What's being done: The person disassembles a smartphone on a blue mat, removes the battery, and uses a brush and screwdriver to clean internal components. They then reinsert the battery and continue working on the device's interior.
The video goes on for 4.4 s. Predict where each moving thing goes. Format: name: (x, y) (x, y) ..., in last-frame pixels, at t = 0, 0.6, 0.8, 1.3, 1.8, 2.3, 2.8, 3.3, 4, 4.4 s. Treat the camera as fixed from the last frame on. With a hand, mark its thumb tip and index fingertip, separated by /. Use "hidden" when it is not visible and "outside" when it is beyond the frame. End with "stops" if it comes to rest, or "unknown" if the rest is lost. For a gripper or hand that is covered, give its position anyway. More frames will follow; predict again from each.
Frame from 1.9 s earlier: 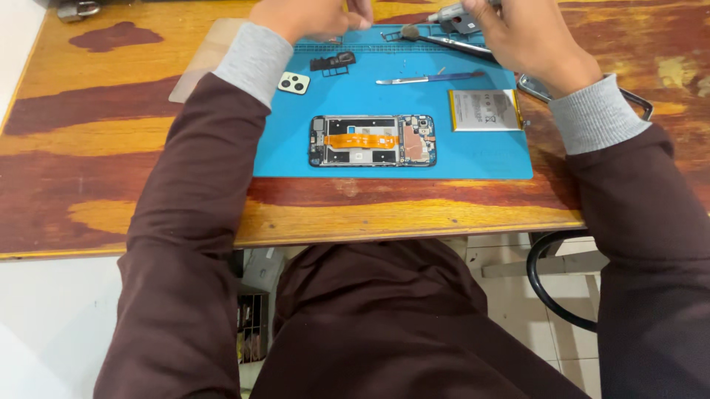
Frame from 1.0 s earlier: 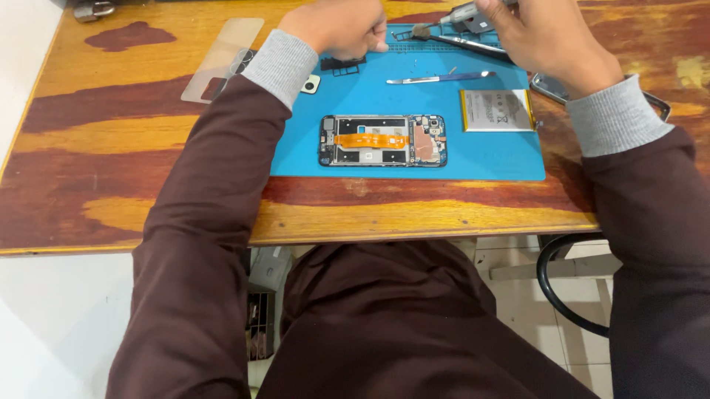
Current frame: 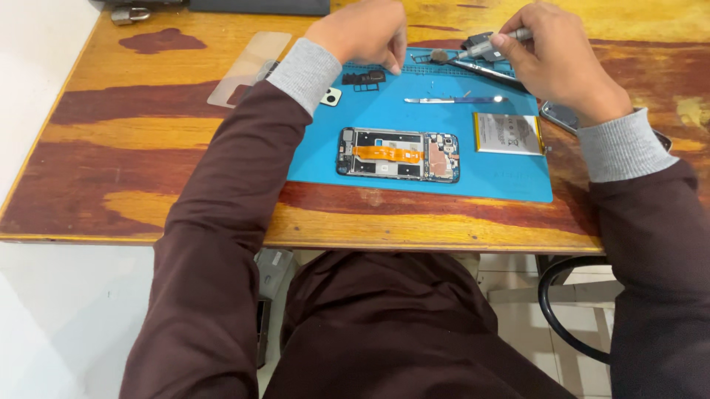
left hand: (393, 71)/(396, 60) (393, 69)/(396, 64) (394, 67)/(392, 66) (398, 56)/(399, 51) (395, 71)/(399, 61) (398, 68)/(391, 65) (378, 8)/(375, 3) (333, 47)/(341, 43) (424, 94)/(422, 88) (428, 84)/(419, 77)

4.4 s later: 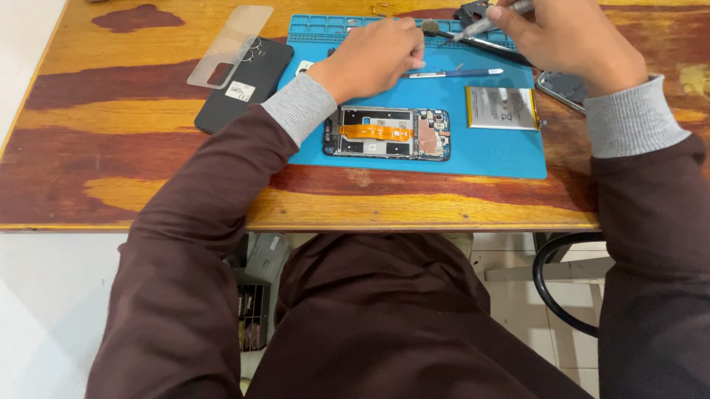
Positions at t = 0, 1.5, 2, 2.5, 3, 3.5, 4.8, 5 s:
silver precision screwdriver: (484, 24) (509, 20) (505, 16) (505, 18) (502, 23) (470, 29) (418, 56) (415, 59)
white phone battery with yellow edges: (501, 107) (477, 64) (478, 67) (476, 69) (475, 71) (440, 98) (396, 115) (395, 119)
opened smartphone chassis: (386, 133) (410, 125) (404, 125) (410, 131) stops
blue-handled scalpel: (453, 73) (431, 93) stops
left hand: (421, 62)/(412, 55) (407, 177)/(425, 121) (383, 126)/(407, 79) (355, 119)/(369, 50) (356, 130)/(356, 53) (403, 153)/(418, 61) (378, 147)/(367, 92) (376, 145)/(371, 95)
right hand: (501, 16)/(506, 15) (475, 29)/(479, 36) (473, 33)/(494, 31) (475, 36)/(499, 39) (468, 38)/(489, 40) (433, 61)/(473, 60) (413, 105)/(439, 86) (408, 108)/(435, 89)

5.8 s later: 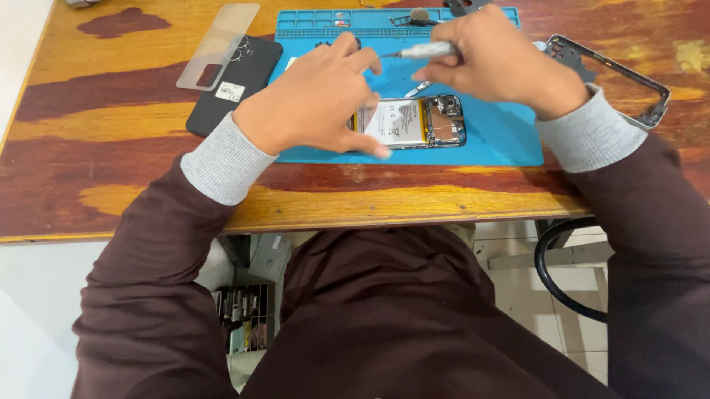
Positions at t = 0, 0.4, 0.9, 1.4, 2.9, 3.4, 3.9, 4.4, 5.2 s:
silver precision screwdriver: (426, 50) (437, 40) (436, 41) (432, 44) (434, 41) (434, 47) (435, 52) stops
white phone battery with yellow edges: (393, 122) (406, 124) (403, 137) (414, 136) (422, 109) stops
left hand: (376, 160)/(365, 113) (389, 133)/(417, 96) (395, 147)/(424, 130) (395, 144)/(417, 137) (391, 147)/(426, 135) (393, 144)/(439, 133) (392, 145)/(445, 137) (405, 137)/(428, 133) (406, 137)/(428, 133)
right hand: (419, 78)/(455, 65) (431, 67)/(462, 55) (428, 66)/(466, 55) (427, 69)/(465, 56) (428, 66)/(461, 54) (430, 71)/(465, 58) (431, 73)/(457, 59) stops

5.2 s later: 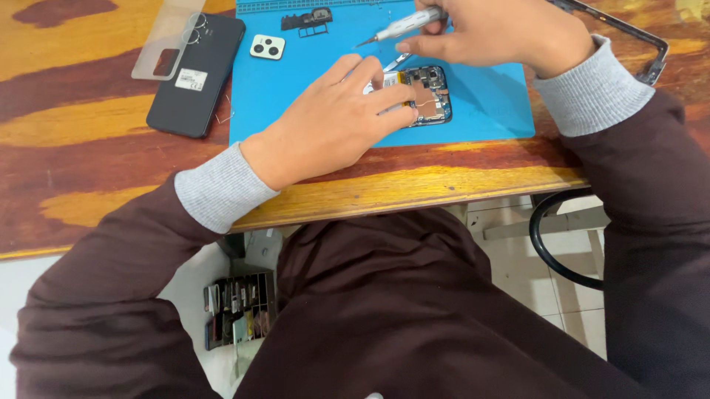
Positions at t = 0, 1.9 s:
left hand: (386, 119)/(410, 113) (402, 152)/(403, 101)

